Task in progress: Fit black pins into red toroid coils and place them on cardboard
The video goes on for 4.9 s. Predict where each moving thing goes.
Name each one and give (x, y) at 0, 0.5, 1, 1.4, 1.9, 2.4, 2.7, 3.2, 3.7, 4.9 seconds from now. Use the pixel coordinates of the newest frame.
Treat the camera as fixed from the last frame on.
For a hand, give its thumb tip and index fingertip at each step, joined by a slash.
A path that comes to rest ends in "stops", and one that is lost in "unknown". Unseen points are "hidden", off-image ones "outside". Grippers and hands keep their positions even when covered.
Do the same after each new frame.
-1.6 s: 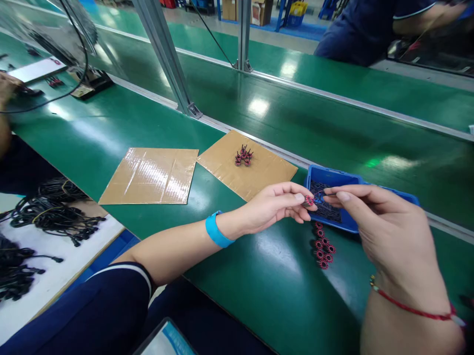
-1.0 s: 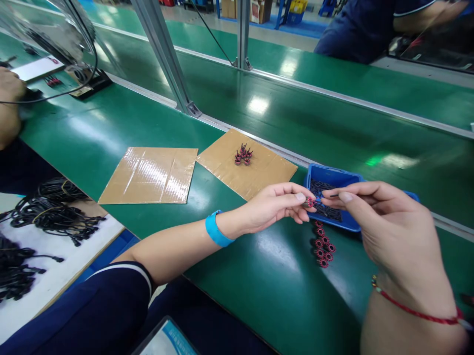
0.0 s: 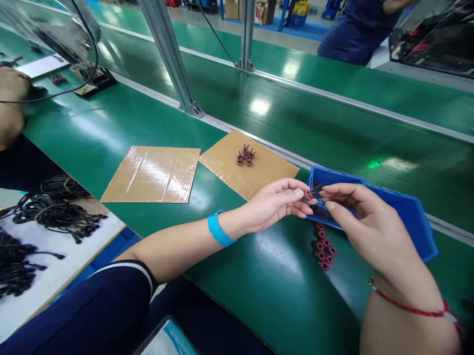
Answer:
red toroid coil: (307, 195) (299, 197) (305, 205) (308, 210) (309, 211) (308, 210) (308, 212) (309, 212) (304, 196) (248, 151)
blue bin of black pins: (404, 219) (404, 219) (404, 219) (404, 219) (404, 219) (404, 219) (404, 219) (404, 219) (380, 215) (386, 217)
left hand: (307, 192)/(306, 192) (296, 190)/(302, 196) (303, 196)/(304, 207) (306, 200)/(307, 210) (306, 201)/(306, 213) (304, 200)/(305, 212) (306, 201)/(306, 213) (308, 202)/(306, 214) (302, 199)/(312, 194) (248, 166)/(249, 158)
right hand: (323, 199)/(320, 191) (315, 203)/(309, 205) (326, 192)/(329, 196) (327, 189)/(331, 194) (312, 205)/(310, 202) (339, 193)/(338, 196) (327, 192)/(327, 195) (323, 196)/(318, 199) (364, 195)/(366, 189) (371, 208)/(364, 212)

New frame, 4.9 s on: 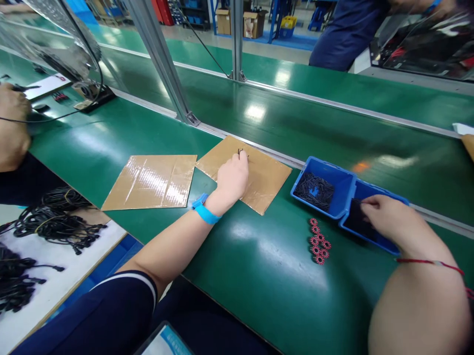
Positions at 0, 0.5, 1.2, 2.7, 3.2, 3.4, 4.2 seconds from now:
red toroid coil: (313, 241) (313, 241) (309, 216) (305, 207) (302, 201) (301, 201) (295, 191)
left hand: (242, 169)/(243, 162) (302, 247)/(308, 236) (311, 223)/(308, 214) (310, 210)/(310, 205) (309, 207)/(306, 199) (310, 207)/(306, 200) (297, 189)/(298, 186)
right hand: (361, 203)/(356, 207) (345, 201)/(339, 206) (351, 201)/(344, 206) (317, 195)/(321, 200) (316, 193)/(315, 194) (309, 198)/(310, 197) (301, 198)/(289, 188)

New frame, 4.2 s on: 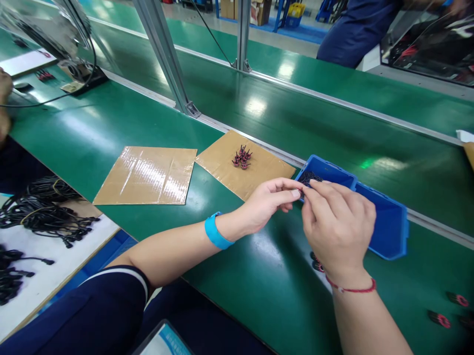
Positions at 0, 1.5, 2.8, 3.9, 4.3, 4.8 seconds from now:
red toroid coil: (302, 195) (304, 197) (287, 189) (298, 196) stops
left hand: (305, 193)/(305, 190) (306, 196)/(303, 195) (285, 185)/(287, 189) (299, 190)/(298, 195) stops
right hand: (307, 202)/(295, 191) (317, 200)/(315, 202) (304, 191)/(302, 190) (327, 193)/(331, 192) (327, 196)/(325, 192) (328, 192)/(323, 178)

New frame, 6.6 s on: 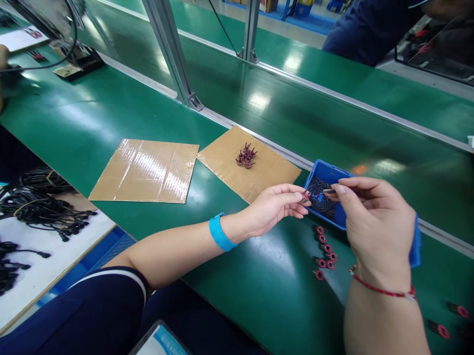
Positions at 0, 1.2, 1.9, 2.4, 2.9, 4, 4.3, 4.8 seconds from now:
red toroid coil: (306, 195) (306, 197) (305, 197) (300, 187) (264, 180) (258, 171) stops
red toroid coil: (319, 230) (319, 230) (319, 230) (319, 230) (319, 230) (319, 230) (313, 225) (317, 210)
left hand: (304, 197)/(307, 195) (307, 198)/(307, 197) (308, 197)/(308, 197) (300, 188)/(301, 185) (263, 182)/(263, 181) (306, 230)/(316, 219) (314, 229)/(315, 227) (324, 215)/(314, 203)
right hand: (335, 185)/(337, 182) (333, 188)/(333, 180) (328, 191)/(324, 180) (378, 187)/(378, 175) (405, 195)/(405, 183) (351, 214)/(354, 210) (373, 212)/(363, 216) (315, 207)/(302, 216)

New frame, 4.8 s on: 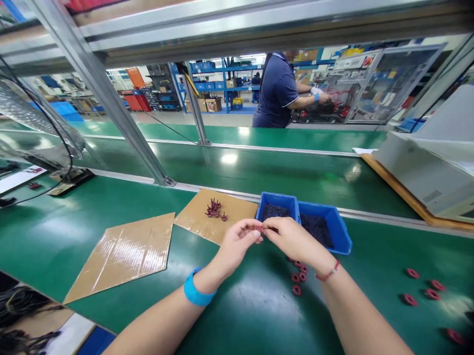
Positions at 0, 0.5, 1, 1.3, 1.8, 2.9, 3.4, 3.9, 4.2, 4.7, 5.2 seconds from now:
red toroid coil: (261, 230) (267, 243) (266, 239) (268, 240) (273, 246) (276, 252) (275, 247) (274, 250) (276, 255) (278, 255) (275, 250)
left hand: (264, 231)/(261, 226) (271, 247)/(266, 241) (270, 241)/(261, 236) (271, 244)/(264, 238) (276, 246)/(272, 246) (278, 248)/(277, 250) (275, 244)/(277, 245) (273, 241)/(277, 250) (276, 245)/(279, 257) (277, 246)/(284, 254) (278, 247)/(276, 249)
right hand: (264, 229)/(261, 240) (321, 232)/(320, 238) (446, 325)/(436, 334) (307, 242)/(309, 247) (280, 249)/(282, 245) (281, 254)/(282, 258) (300, 243)/(303, 244) (294, 251)/(294, 247) (283, 257)/(281, 257) (300, 242)/(304, 240) (292, 248)/(296, 248)

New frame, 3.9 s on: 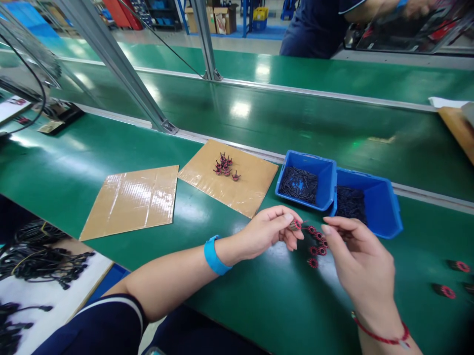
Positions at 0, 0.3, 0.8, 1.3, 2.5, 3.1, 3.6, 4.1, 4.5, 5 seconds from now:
left hand: (298, 215)/(299, 224) (303, 221)/(300, 231) (304, 223)/(307, 229) (305, 224)/(298, 222) (306, 228)/(300, 224) (304, 225)/(305, 223) (305, 227)/(307, 227) (302, 224)/(307, 223) (302, 222)/(304, 217) (308, 229)/(298, 224)
right hand: (321, 227)/(320, 222) (305, 233)/(300, 231) (333, 220)/(336, 216) (320, 224)/(322, 224) (314, 226)/(317, 227) (318, 224)/(315, 225) (310, 230)/(311, 230) (311, 231)/(303, 226) (319, 230)/(314, 219) (310, 230)/(309, 237)

